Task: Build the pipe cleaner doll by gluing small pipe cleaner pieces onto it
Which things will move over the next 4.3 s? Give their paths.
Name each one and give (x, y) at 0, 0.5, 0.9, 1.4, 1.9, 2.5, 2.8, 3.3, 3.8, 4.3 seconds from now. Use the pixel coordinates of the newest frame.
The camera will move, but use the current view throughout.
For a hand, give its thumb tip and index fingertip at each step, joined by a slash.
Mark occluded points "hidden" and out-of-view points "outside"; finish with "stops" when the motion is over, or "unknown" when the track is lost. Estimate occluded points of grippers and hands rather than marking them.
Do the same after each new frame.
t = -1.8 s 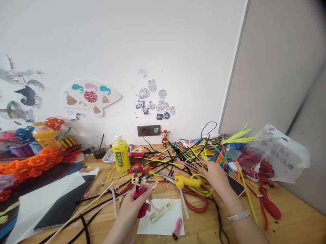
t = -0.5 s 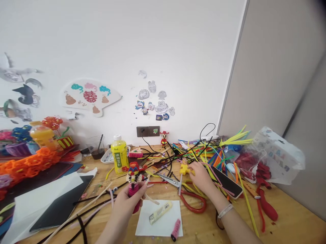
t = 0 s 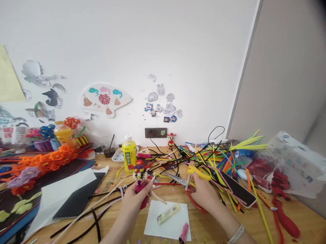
pipe cleaner doll with red hat: (141, 184) (139, 184) (139, 183) (135, 181) (151, 190) (152, 193) (153, 193) (139, 184) (152, 194) (155, 196)
red-handled scissors: (188, 188) (186, 194) (185, 199) (179, 197) (180, 202) (180, 202) (178, 202) (182, 192) (174, 188) (174, 188)
left hand: (155, 181)/(152, 185) (153, 179)/(150, 185) (153, 180)/(150, 186) (142, 179)/(140, 185) (139, 193)/(150, 191) (141, 196)/(151, 192) (140, 197)/(151, 193) (152, 180)/(149, 186) (167, 194)/(161, 196) (168, 196)/(163, 206)
right hand: (195, 190)/(191, 181) (181, 209)/(178, 186) (177, 212)/(176, 192) (178, 204)/(177, 191) (185, 200)/(178, 190) (186, 201)/(180, 196) (181, 202)/(178, 195) (188, 196)/(184, 188) (167, 199)/(165, 199) (168, 198)/(168, 205)

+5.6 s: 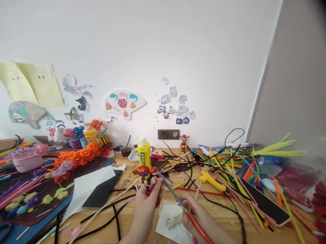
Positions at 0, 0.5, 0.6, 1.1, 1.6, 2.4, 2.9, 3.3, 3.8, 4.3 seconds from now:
pipe cleaner doll with red hat: (148, 183) (154, 187) (154, 188) (155, 189) (157, 186) (174, 201) (170, 200) (164, 206) stops
red-handled scissors: (184, 209) (185, 209) (185, 210) (186, 211) (194, 199) (186, 194) (180, 189) stops
pink pipe cleaner sleeve with black cuff: (200, 240) (200, 240) (200, 240) (200, 240) (200, 240) (200, 240) (200, 240) outside (192, 200) (190, 198)
left hand: (161, 178)/(160, 189) (167, 182)/(165, 191) (167, 182)/(165, 192) (167, 183)/(165, 194) (169, 182)/(166, 192) (188, 200)/(180, 212) (172, 207)/(170, 192) outside (184, 206)/(186, 204) (184, 205)/(185, 202)
right hand: (180, 220)/(176, 208) (182, 214)/(176, 209) (183, 214)/(176, 209) (180, 217)/(179, 215) (203, 207)/(194, 196) (186, 200)/(185, 203) (199, 187)/(199, 191) (197, 182)/(198, 187) (190, 198)/(188, 204) (189, 201)/(185, 203)

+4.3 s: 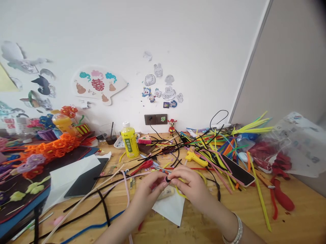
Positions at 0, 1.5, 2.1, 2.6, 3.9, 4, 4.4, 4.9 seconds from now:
pink pipe cleaner sleeve with black cuff: (166, 179) (168, 181) (161, 171) (164, 173) (173, 192) (173, 192) (169, 190) (163, 187)
left hand: (168, 183)/(170, 181) (169, 183)/(172, 181) (165, 173)/(164, 174) (166, 175)/(167, 175) (176, 193)/(181, 193) (176, 193)/(181, 192) (168, 184)/(171, 191) (167, 182)/(169, 183)
right hand: (171, 179)/(168, 182) (172, 177)/(170, 179) (205, 186)/(206, 188) (212, 198)/(209, 203) (179, 192)/(180, 192) (178, 190)/(180, 190) (170, 187)/(171, 188) (170, 187)/(168, 188)

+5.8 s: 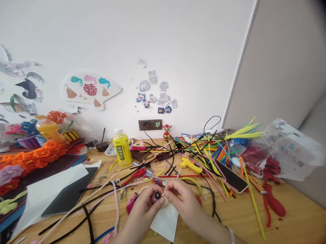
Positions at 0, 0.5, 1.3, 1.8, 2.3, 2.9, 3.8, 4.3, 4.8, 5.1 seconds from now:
yellow hot glue gun: (190, 165) (187, 162) (195, 159) (218, 148) (185, 165) (185, 163) (184, 168) (179, 176) stops
pink pipe cleaner sleeve with black cuff: (156, 196) (156, 196) (150, 186) (151, 187) (152, 191) (146, 183) (137, 175) (148, 185) stops
long black pipe cleaner: hidden hidden hidden (217, 124) (163, 177) (161, 185) (129, 166) (122, 177) stops
left hand: (168, 198)/(165, 197) (164, 195)/(163, 202) (158, 186)/(156, 193) (156, 187)/(156, 194) (162, 191)/(161, 199) (156, 184)/(153, 192) (137, 176)/(139, 179) (148, 187)/(153, 190) stops
right hand: (165, 191)/(165, 196) (194, 169)/(190, 160) (192, 164)/(190, 166) (213, 149)/(210, 150) (185, 162)/(182, 170) (182, 163)/(181, 167) (183, 168)/(180, 176) (180, 176)/(181, 186) stops

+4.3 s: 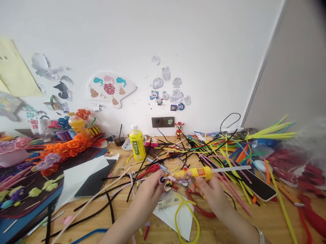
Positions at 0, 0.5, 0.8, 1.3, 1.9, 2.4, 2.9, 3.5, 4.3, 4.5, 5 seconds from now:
yellow hot glue gun: (196, 174) (196, 175) (196, 175) (196, 176) (200, 170) (200, 170) (208, 172) stops
pink pipe cleaner sleeve with black cuff: (162, 180) (162, 181) (162, 180) (162, 180) (160, 179) (165, 185) (169, 191) (173, 193) (174, 194) stops
left hand: (162, 182)/(167, 185) (162, 183)/(168, 184) (162, 183)/(168, 183) (160, 183)/(165, 184) (162, 180)/(161, 188) (173, 185)/(167, 194) (178, 192)/(172, 199) (182, 196)/(173, 203) (179, 197)/(175, 206) (179, 197)/(175, 206) (179, 198)/(175, 209)
right hand: (197, 174)/(196, 185) (196, 175)/(197, 185) (196, 175)/(197, 187) (196, 178)/(197, 187) (197, 171)/(198, 169) (202, 171)/(198, 169) (178, 189)/(179, 192) (181, 191)/(179, 195) (180, 193)/(178, 197) (180, 193)/(178, 197) (184, 197)/(178, 199)

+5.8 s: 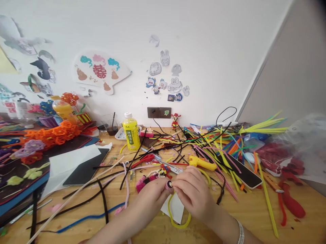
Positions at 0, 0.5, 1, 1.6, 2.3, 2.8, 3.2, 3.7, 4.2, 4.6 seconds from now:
pink pipe cleaner sleeve with black cuff: (169, 184) (169, 185) (170, 187) (167, 173) hidden hidden hidden (151, 163) (130, 152) (134, 156)
left hand: (173, 186)/(169, 196) (172, 188)/(171, 198) (171, 191)/(171, 197) (165, 167)/(163, 176) (148, 169)/(148, 176) (142, 174)/(142, 179) (142, 168)/(143, 170) (154, 166)/(155, 161) (134, 153)/(135, 150) (135, 158)/(136, 156)
right hand: (177, 187)/(171, 188) (173, 190)/(170, 189) (174, 191)/(173, 177) (169, 184)/(170, 175) (168, 189)/(167, 189) (170, 185)/(168, 187) (176, 176)/(172, 179) (169, 191)/(166, 189) (169, 193)/(167, 192) (188, 163)/(185, 163)

